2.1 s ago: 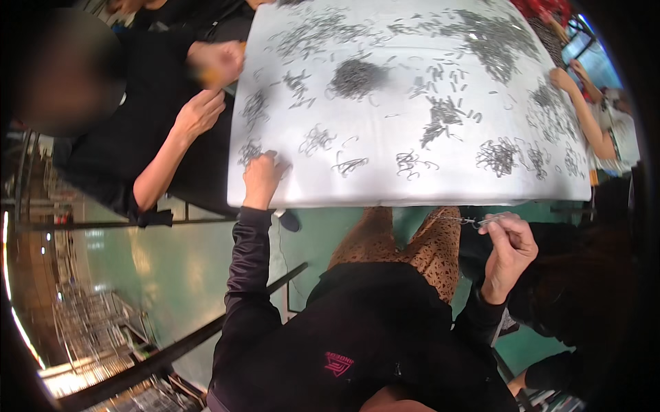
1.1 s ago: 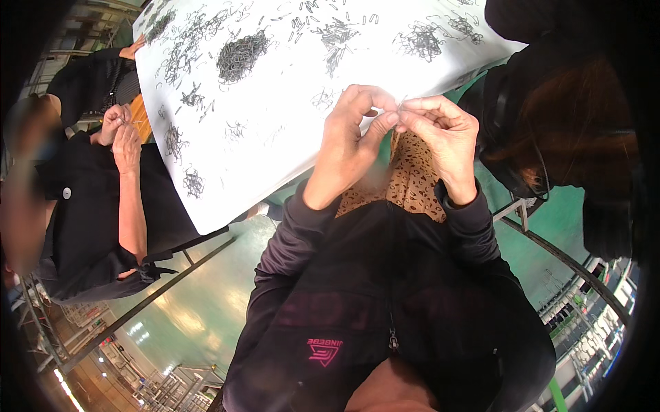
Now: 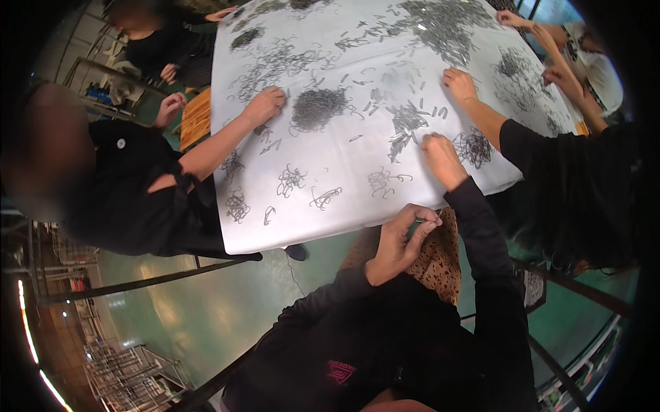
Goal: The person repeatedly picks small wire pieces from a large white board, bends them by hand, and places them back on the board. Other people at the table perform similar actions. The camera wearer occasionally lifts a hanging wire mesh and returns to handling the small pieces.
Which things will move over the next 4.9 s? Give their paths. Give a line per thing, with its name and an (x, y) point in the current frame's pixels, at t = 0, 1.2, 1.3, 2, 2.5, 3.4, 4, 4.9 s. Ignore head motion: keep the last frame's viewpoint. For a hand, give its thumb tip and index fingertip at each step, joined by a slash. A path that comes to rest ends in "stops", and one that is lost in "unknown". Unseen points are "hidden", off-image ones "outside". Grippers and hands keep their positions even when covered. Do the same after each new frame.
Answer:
chain of wire hooks and clips: (437, 219) (434, 223) (436, 227) (421, 246) (441, 229) (448, 210) (444, 211) (448, 193)
left hand: (432, 224)/(432, 219) (317, 128)/(317, 131) (314, 129)/(315, 129) (404, 145)/(405, 141) (348, 110)/(350, 109) (447, 203)/(446, 195) (436, 214)/(437, 210) (442, 199)/(439, 195)
right hand: (431, 150)/(425, 144) (456, 224)/(458, 215) (451, 228)/(454, 217) (439, 237)/(439, 230) (454, 225)/(455, 212) (458, 208)/(459, 195) (420, 135)/(417, 130) (456, 182)/(457, 168)

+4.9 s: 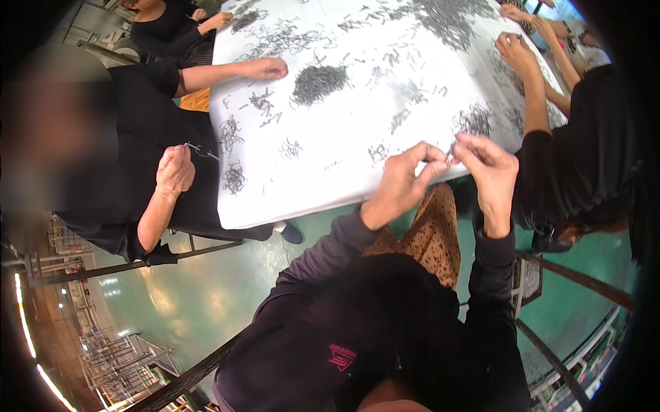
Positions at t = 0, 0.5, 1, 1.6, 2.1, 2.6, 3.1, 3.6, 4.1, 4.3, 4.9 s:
chain of wire hooks and clips: (450, 161) (441, 168) (437, 183) (429, 194) (432, 195) (450, 190) (436, 183) (443, 181) (445, 190) (449, 186) (459, 189)
left hand: (443, 166)/(441, 162) (384, 118)/(382, 101) (341, 70)/(338, 70) (350, 94)/(353, 98) (255, 178)/(256, 172) (233, 193)/(229, 193) (348, 89)/(341, 87) (351, 83)/(349, 83) (354, 84)/(353, 82) (420, 130)/(421, 126) (469, 170)/(463, 164)
right hand: (457, 150)/(457, 136) (457, 165)/(458, 155) (456, 184)/(458, 173) (444, 187)/(444, 173) (460, 187)/(460, 174) (475, 184)/(476, 171) (459, 186)/(462, 173) (460, 179)/(461, 167) (456, 184)/(458, 170) (457, 182)/(459, 167) (472, 183)/(474, 168)

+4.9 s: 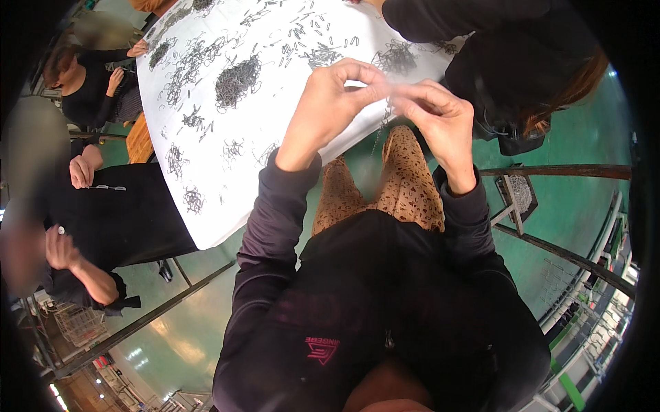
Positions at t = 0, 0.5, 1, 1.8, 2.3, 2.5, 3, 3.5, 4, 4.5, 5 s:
chain of wire hooks and clips: (388, 113) (512, 177) (619, 294) hidden hidden hidden hidden hidden hidden hidden hidden
left hand: (388, 90)/(382, 89) (533, 20)/(532, 5) (431, 117)/(431, 120) (397, 120)/(401, 120) (397, 121)/(400, 121) (400, 122)/(404, 122) (365, 135)/(355, 134) (261, 90)/(259, 89) (283, 126)/(283, 127) (300, 111)/(300, 112) (293, 89)/(294, 88)
right hand: (400, 103)/(395, 88) (548, 68)/(560, 49) unknown

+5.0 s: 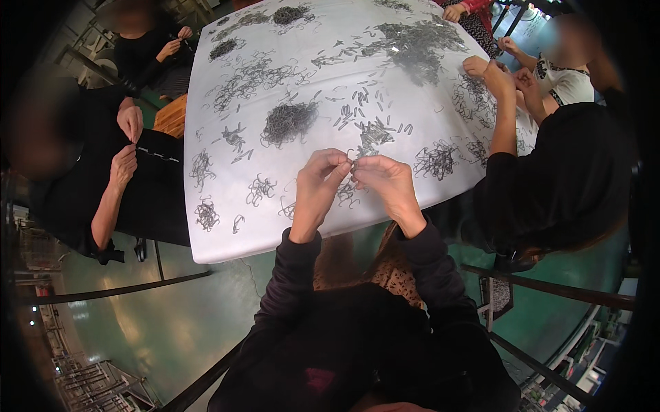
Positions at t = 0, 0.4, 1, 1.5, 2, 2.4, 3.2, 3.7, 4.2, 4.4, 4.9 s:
chain of wire hooks and clips: (352, 165) (339, 178) (348, 202) (372, 187) (391, 181) (397, 189) (428, 206) (402, 212) (391, 219) (388, 215) (377, 224)
left hand: (347, 166)/(347, 164) (339, 182)/(340, 181) (342, 206)/(343, 204) (362, 196)/(359, 192) (307, 140)/(298, 145) (282, 129)/(282, 127) (264, 143)/(264, 142) (339, 176)/(341, 176) (386, 213)/(388, 208) (383, 215)/(385, 213) (372, 228)/(372, 225)
right hand: (357, 173)/(355, 166) (355, 192)/(355, 178) (364, 168)/(358, 161) (379, 184)/(379, 172) (403, 172)/(406, 164) (415, 178)/(418, 168) (437, 204)/(443, 196) (408, 212)/(412, 202) (397, 221)/(398, 211) (406, 215)/(406, 203) (373, 155)/(372, 157)

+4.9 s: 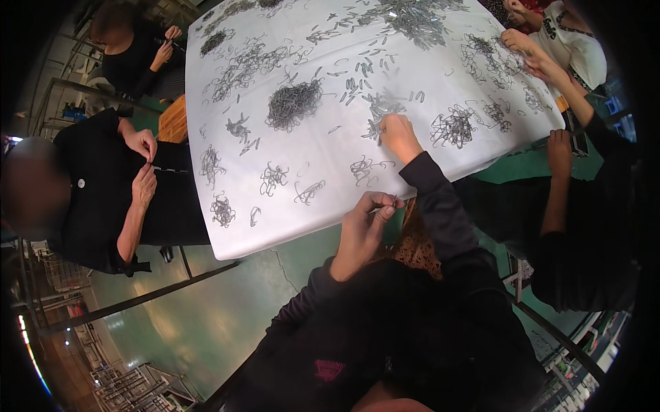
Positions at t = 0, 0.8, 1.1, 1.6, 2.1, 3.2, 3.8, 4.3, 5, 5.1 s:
chain of wire hooks and clips: (397, 204) (402, 206) (418, 199) (422, 196) (427, 200) (421, 208) (409, 207) (408, 193) (422, 218) (428, 232)
left hand: (392, 208)/(392, 205) (396, 210)/(397, 208) (408, 206)/(407, 200) (414, 204)/(410, 192) (292, 126)/(287, 127) (418, 202)/(417, 195) (403, 213)/(403, 210) (402, 201)/(401, 196) (325, 95)/(327, 91) (322, 90)/(320, 89)
right hand: (386, 127)/(385, 130) (391, 137)/(390, 137) (420, 183)/(418, 174) (430, 193)/(432, 179) (435, 199)/(436, 190) (427, 207)/(427, 197) (383, 138)/(384, 138) (412, 175)/(411, 168) (433, 219)/(438, 215) (438, 229)/(442, 222)

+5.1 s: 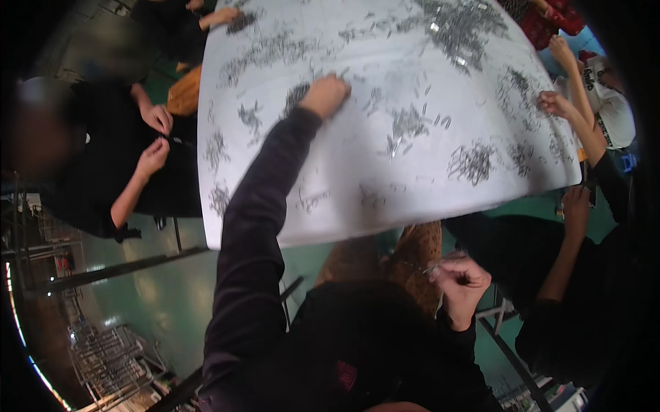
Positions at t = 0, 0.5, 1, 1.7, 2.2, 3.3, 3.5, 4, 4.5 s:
chain of wire hooks and clips: (425, 271) (421, 264) (427, 268) (408, 287) (398, 288) (405, 264) (409, 271) (414, 266) (429, 255)
left hand: (345, 92)/(343, 91) (283, 143)/(280, 136) (253, 226)/(238, 212) (415, 181)/(417, 176) (355, 105)/(332, 80) (331, 124)/(328, 122) (330, 120)/(328, 118) (385, 194)/(387, 191) (423, 259)/(423, 251)
right hand: (435, 269)/(441, 265) (436, 272)/(441, 271) (442, 265)/(447, 263) (415, 290)/(420, 287) (409, 284)/(415, 284) (421, 270)/(425, 268) (423, 270)/(426, 267) (426, 267)/(429, 261) (431, 260)/(436, 251)

